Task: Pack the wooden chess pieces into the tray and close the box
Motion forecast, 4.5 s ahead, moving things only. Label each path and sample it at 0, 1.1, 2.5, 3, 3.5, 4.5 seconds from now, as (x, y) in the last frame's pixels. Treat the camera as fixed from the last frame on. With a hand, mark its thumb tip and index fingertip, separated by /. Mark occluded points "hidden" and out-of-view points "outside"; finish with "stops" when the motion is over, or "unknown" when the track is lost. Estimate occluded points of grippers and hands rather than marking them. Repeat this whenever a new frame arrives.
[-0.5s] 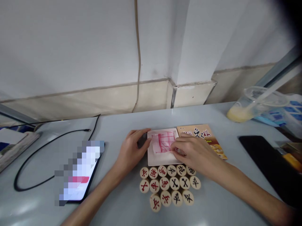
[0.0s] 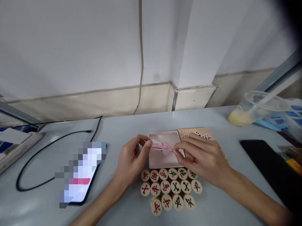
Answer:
left hand: (150, 140)/(151, 145) (155, 148)/(153, 157) (159, 154)/(157, 145) (150, 148)/(157, 151) (151, 148)/(149, 129) (152, 148)/(159, 151)
right hand: (179, 149)/(177, 152) (178, 147)/(186, 155) (182, 151)/(186, 127) (193, 149)/(184, 148) (182, 149)/(181, 133) (182, 150)/(179, 145)

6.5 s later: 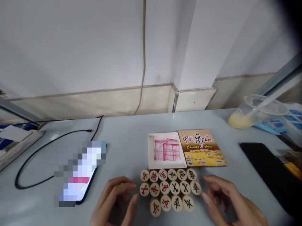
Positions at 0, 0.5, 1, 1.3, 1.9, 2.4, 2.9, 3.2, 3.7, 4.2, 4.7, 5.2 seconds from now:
red advisor chess piece: (144, 189) (143, 188) (141, 187) (165, 164) (157, 157) (155, 160) (153, 162) stops
black soldier chess piece: (196, 188) (198, 186) (199, 185) (180, 162) (179, 155) (179, 158) (179, 160) stops
red soldier chess piece: (144, 175) (144, 175) (144, 175) (144, 175) (144, 175) (144, 175) (144, 175) (144, 175) (145, 175) (145, 165) (160, 157) (162, 158)
black elephant chess piece: (191, 174) (191, 174) (191, 174) (191, 174) (191, 174) (191, 174) (191, 174) (191, 174) (192, 174) (189, 168) (172, 156) (172, 157)

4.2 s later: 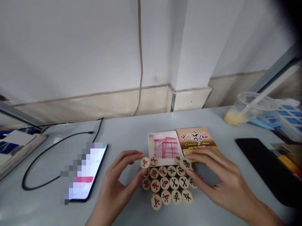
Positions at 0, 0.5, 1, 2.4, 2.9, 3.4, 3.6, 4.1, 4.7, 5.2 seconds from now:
red soldier chess piece: (145, 163) (160, 155) (161, 156) (162, 160) stops
black elephant chess piece: (186, 164) (170, 154) (171, 155) (171, 159) stops
red general chess piece: (146, 184) (146, 184) (146, 184) (146, 186) (144, 192) (162, 151) (162, 151) (153, 148) (153, 151) hidden
black general chess piece: (193, 183) (193, 183) (193, 183) (193, 182) (198, 188) (175, 150) (171, 149) (175, 148) (177, 150) (177, 150)
left hand: (144, 168)/(145, 159) (157, 158)/(160, 150) (157, 159)/(162, 151) (141, 195)/(149, 187) (144, 198)/(144, 187) (163, 158)/(163, 148) (161, 156)/(164, 146) (152, 151)/(155, 145) (154, 152)/(159, 149) (155, 154)/(159, 154)
right hand: (193, 170)/(189, 159) (176, 158)/(171, 150) (175, 158)/(170, 150) (200, 190)/(192, 184) (204, 194)/(198, 182) (181, 155)/(172, 145) (176, 152)/(168, 143) (179, 151)/(173, 145) (177, 153)/(173, 152) (179, 159)/(185, 166)

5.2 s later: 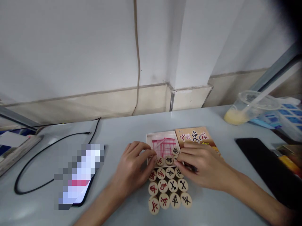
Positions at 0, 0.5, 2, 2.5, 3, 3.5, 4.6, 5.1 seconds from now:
red-marked chess piece: hidden hidden (143, 178) (160, 150) (157, 150) (158, 151) (159, 153) (159, 153)
black-marked chess piece: hidden hidden (192, 178) (171, 150) (169, 149) (168, 150) stops
left hand: (153, 156)/(158, 155) (152, 156)/(156, 156) (139, 184)/(141, 175) (158, 157)/(160, 150) (154, 154)/(157, 147) (156, 152)/(160, 146) (140, 189)/(142, 181) (151, 214)/(148, 201)
right hand: (178, 161)/(184, 168) (179, 161)/(186, 169) (195, 184)/(192, 174) (174, 155)/(168, 146) (172, 153)/(165, 144) (170, 153)/(166, 148) (199, 189)/(195, 182) (193, 212)/(194, 203)

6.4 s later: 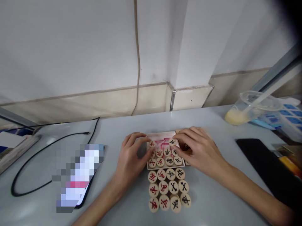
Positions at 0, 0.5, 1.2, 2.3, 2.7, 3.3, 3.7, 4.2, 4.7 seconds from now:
red chariot chess piece: (153, 190) (153, 190) (153, 190) (156, 153) (154, 144) (159, 145) stops
black advisor chess piece: (184, 186) (184, 186) (184, 186) (171, 158) (170, 142) (166, 145) stops
left hand: (151, 147)/(152, 141) (151, 148)/(155, 143) (147, 183)/(147, 182) (155, 158)/(155, 152) (153, 147)/(153, 142) (153, 146)/(158, 141) (153, 148)/(159, 143) (152, 148)/(157, 142) (147, 151)/(151, 147)
right hand: (175, 146)/(174, 141) (175, 150)/(170, 148) (196, 186)/(190, 181) (176, 162)/(173, 153) (173, 147)/(170, 140) (170, 148)/(163, 144) (172, 151)/(165, 147) (174, 151)/(165, 146) (185, 153)/(177, 150)

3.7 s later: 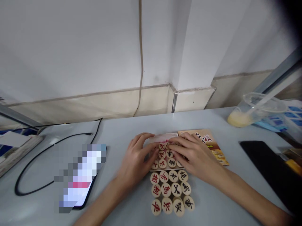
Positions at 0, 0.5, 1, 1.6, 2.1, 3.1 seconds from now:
red elephant chess piece: (155, 178) (155, 178) (155, 178) (155, 178) (155, 176) (152, 137)
black cannon chess piece: (183, 176) (183, 176) (183, 176) (183, 176) (186, 178) (174, 135)
left hand: (155, 149)/(161, 144) (154, 149)/(160, 143) (149, 151)/(153, 147) (154, 184)/(153, 177) (152, 181)/(154, 171) (152, 141)/(153, 134)
right hand: (174, 151)/(167, 148) (176, 151)/(167, 147) (188, 154)/(180, 150) (191, 182)/(188, 173) (194, 184)/(189, 175) (180, 139)/(176, 135)

